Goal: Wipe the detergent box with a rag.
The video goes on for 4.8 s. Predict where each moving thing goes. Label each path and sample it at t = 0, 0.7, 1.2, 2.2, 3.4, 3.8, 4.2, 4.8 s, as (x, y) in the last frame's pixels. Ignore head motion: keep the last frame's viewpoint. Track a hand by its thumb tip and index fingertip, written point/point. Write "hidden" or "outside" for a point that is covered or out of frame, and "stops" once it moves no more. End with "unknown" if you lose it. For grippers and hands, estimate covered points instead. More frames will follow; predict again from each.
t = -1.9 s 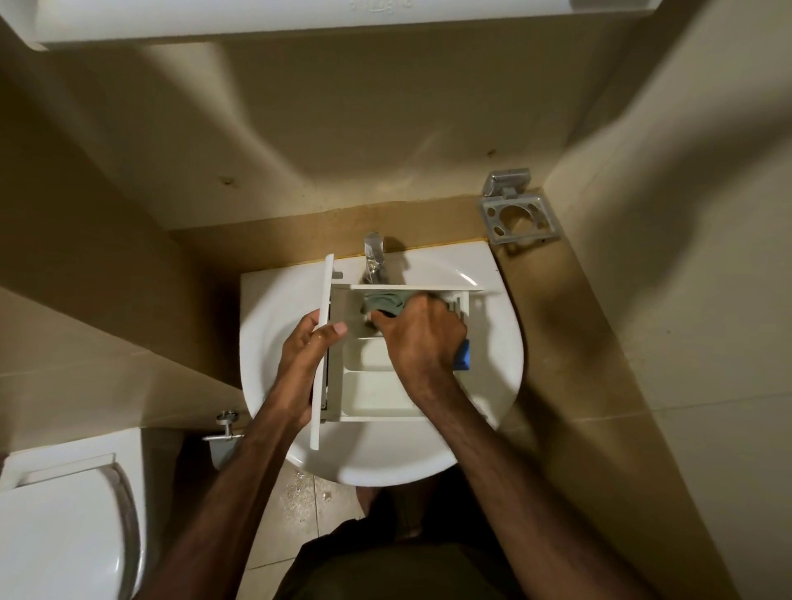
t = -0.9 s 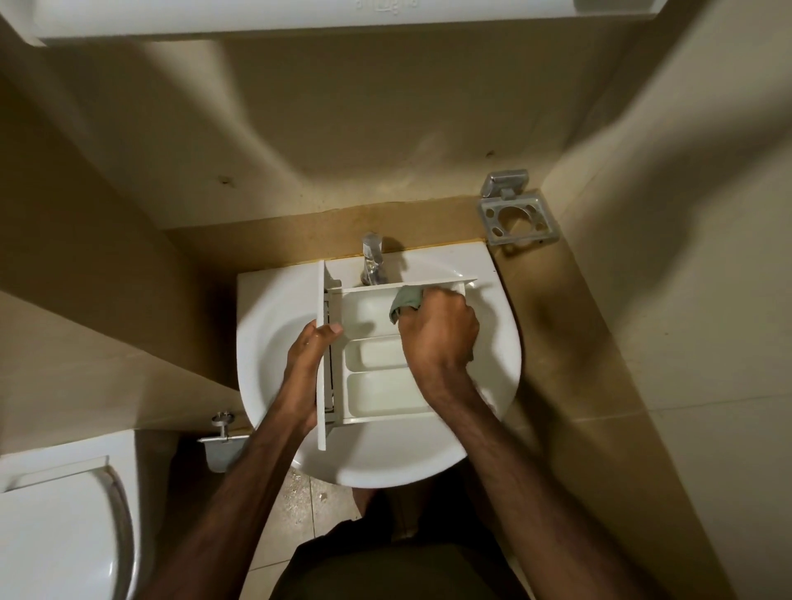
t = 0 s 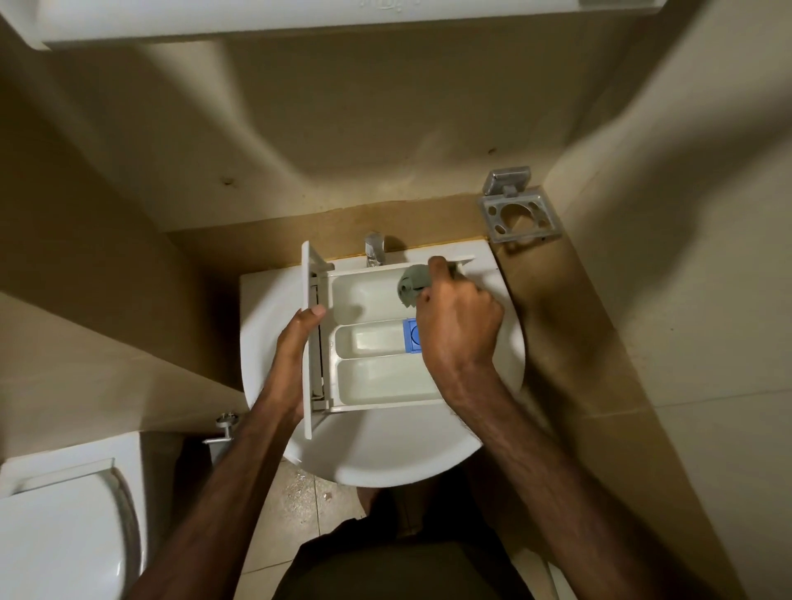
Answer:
white detergent drawer with blue insert: (384, 338) (390, 342) (396, 336) (403, 338) (408, 349) (413, 356) (423, 357) (410, 330)
green rag: (413, 285) (350, 303) (362, 346) (370, 337) (382, 338) (375, 286) (351, 379) (340, 298)
left hand: (317, 311)/(334, 310) (330, 307)/(350, 305) (334, 303)/(353, 302) (350, 309)/(360, 313) (343, 311)/(363, 315) (325, 304)/(374, 313) (336, 301)/(385, 318) (316, 282)/(367, 295)
right hand: (431, 318)/(439, 285) (375, 307)/(351, 268) (390, 344)/(377, 322) (370, 360)/(371, 353) (399, 333)/(391, 327) (369, 306)/(381, 265) (380, 427)/(368, 402) (369, 330)/(357, 308)

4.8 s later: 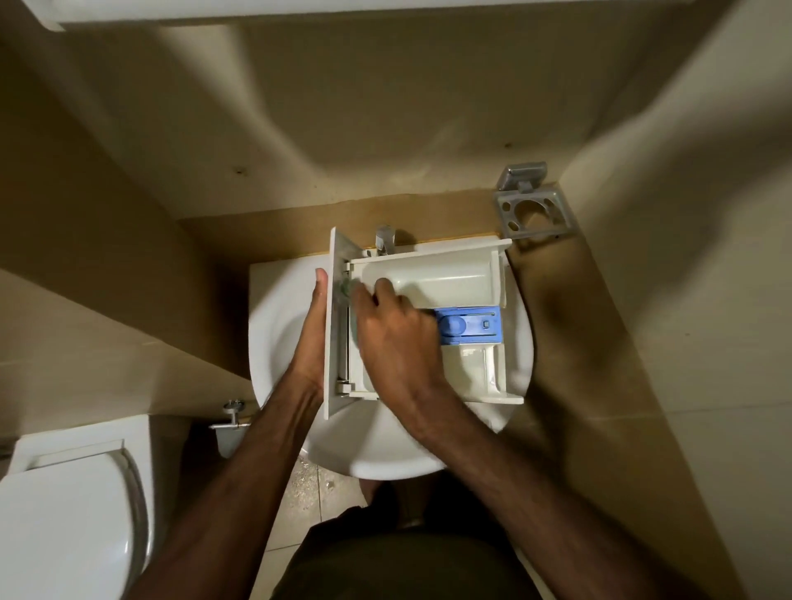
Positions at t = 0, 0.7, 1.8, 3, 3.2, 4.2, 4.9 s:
white detergent drawer with blue insert: (418, 325) (361, 307) (361, 307) (412, 314) (403, 322) (416, 340) (453, 335)
green rag: (349, 291) (457, 339) (358, 332) (413, 296) (457, 261) (476, 276) (436, 238)
left hand: (325, 274)/(376, 289) (290, 293)/(334, 296) (314, 313)/(358, 320) (417, 405)/(368, 327) (412, 418)/(372, 337) (407, 410)/(420, 401) (433, 391)/(442, 405)
right hand: (377, 324)/(365, 302) (474, 342)/(477, 307) (389, 331)/(369, 305) (400, 293)/(390, 268) (460, 257)/(461, 235) (472, 283)/(472, 268) (446, 241)/(449, 237)

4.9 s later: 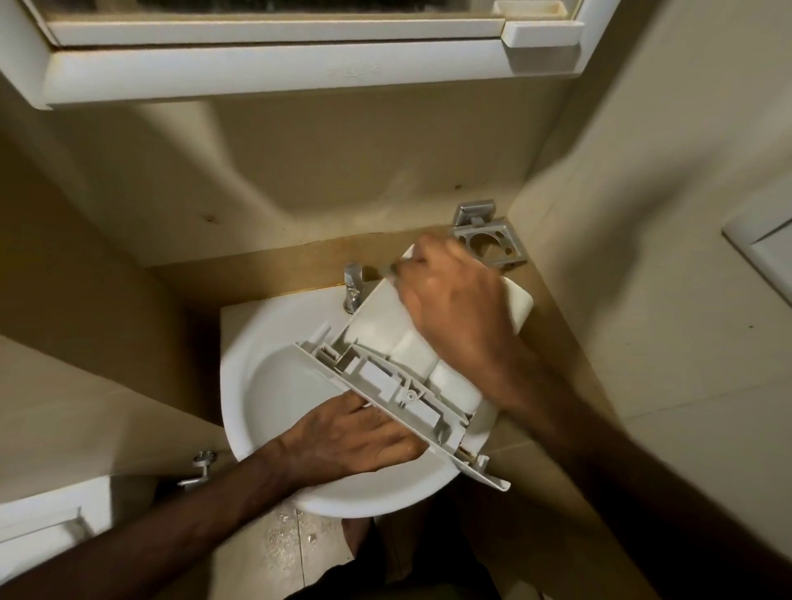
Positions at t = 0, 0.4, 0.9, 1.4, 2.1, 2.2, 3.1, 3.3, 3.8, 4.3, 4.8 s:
white detergent drawer with blue insert: (418, 359) (415, 368) (410, 374) (407, 368) (374, 351) (378, 338) (376, 365) (368, 381) (366, 393) (371, 386) (364, 374)
green rag: (396, 271) (385, 283) (371, 297) (361, 321) (508, 387) (510, 373) (487, 327) (461, 308) (437, 304) (450, 272) (367, 397)
left hand: (403, 415)/(413, 427) (396, 417)/(413, 425) (387, 425)/(404, 437) (386, 422)/(401, 432) (420, 425)/(406, 345) (430, 416)/(408, 325) (333, 283)/(347, 296) (350, 307)/(369, 318) (333, 317)/(354, 343) (332, 312)/(350, 336) (324, 313)/(357, 332)
right hand: (405, 272)/(408, 269) (395, 277)/(386, 266) (375, 317)/(362, 306) (367, 325)/(351, 312) (494, 337)/(484, 333) (496, 336)/(482, 325) (447, 308)/(437, 302) (415, 301)/(410, 297) (402, 294)/(411, 298) (421, 283)/(441, 249) (387, 412)/(364, 402)

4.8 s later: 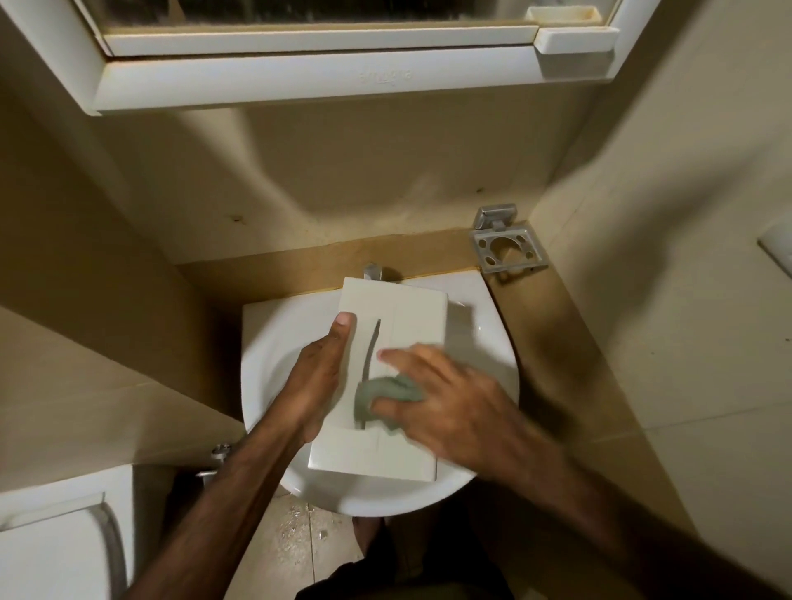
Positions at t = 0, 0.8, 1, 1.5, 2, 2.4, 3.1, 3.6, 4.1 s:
white detergent drawer with blue insert: (384, 375) (374, 375) (380, 369) (373, 370) (369, 374) (372, 378) (380, 408) (385, 413) (378, 406)
green rag: (386, 398) (407, 316) (335, 416) (425, 399) (392, 445) (334, 456) (348, 370) (358, 352) (424, 287)
left hand: (345, 314)/(377, 334) (333, 313)/(356, 334) (344, 311)/(363, 331) (333, 315)/(350, 319) (328, 320)/(346, 330) (337, 319)/(350, 322) (319, 329)/(351, 336) (333, 327)/(375, 341) (336, 333)/(370, 353)
right hand: (406, 414)/(383, 403) (417, 337)/(411, 312) (333, 461)/(319, 437) (438, 409)/(422, 394) (414, 465)/(396, 451) (367, 465)/(346, 457) (365, 367)/(358, 352) (380, 374)/(371, 358) (434, 306)/(429, 283)

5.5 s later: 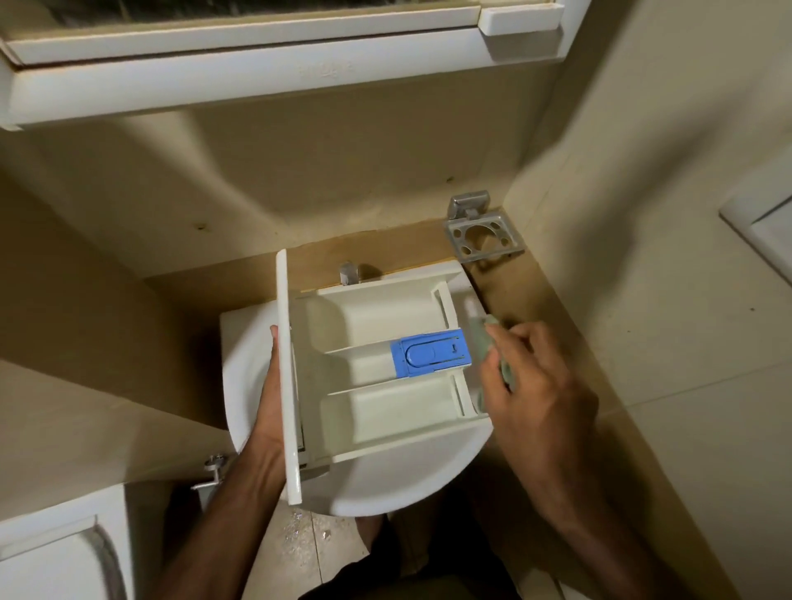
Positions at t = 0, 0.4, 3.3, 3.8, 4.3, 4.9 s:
white detergent drawer with blue insert: hidden hidden hidden hidden (317, 349) (301, 422)
green rag: hidden (518, 324) (488, 206) (503, 220) (498, 230) (498, 230)

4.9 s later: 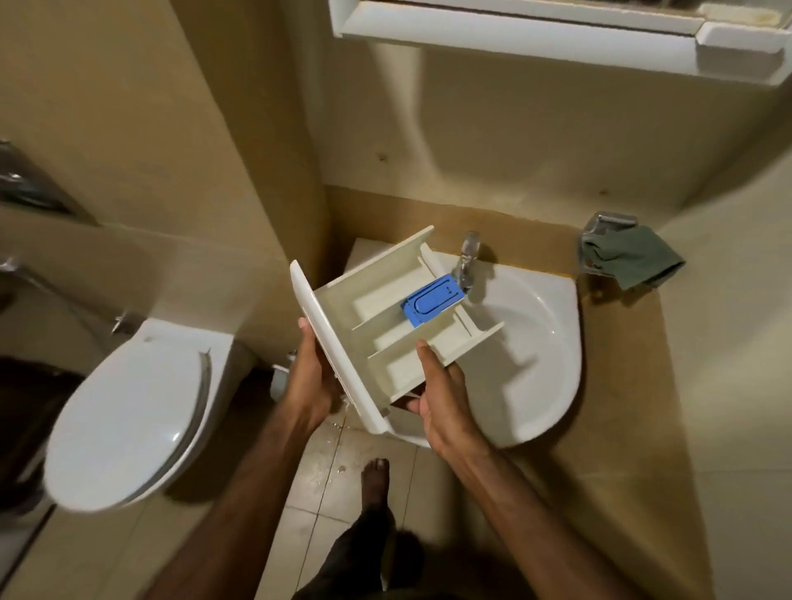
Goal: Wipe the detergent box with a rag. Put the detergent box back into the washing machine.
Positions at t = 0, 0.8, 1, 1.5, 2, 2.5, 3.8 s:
white detergent drawer with blue insert: (390, 327) (3, 467) outside outside outside outside outside
left hand: (301, 316)/(342, 324) outside outside outside outside outside outside
right hand: (416, 348)/(415, 338) (66, 456)/(76, 446) outside outside outside outside outside

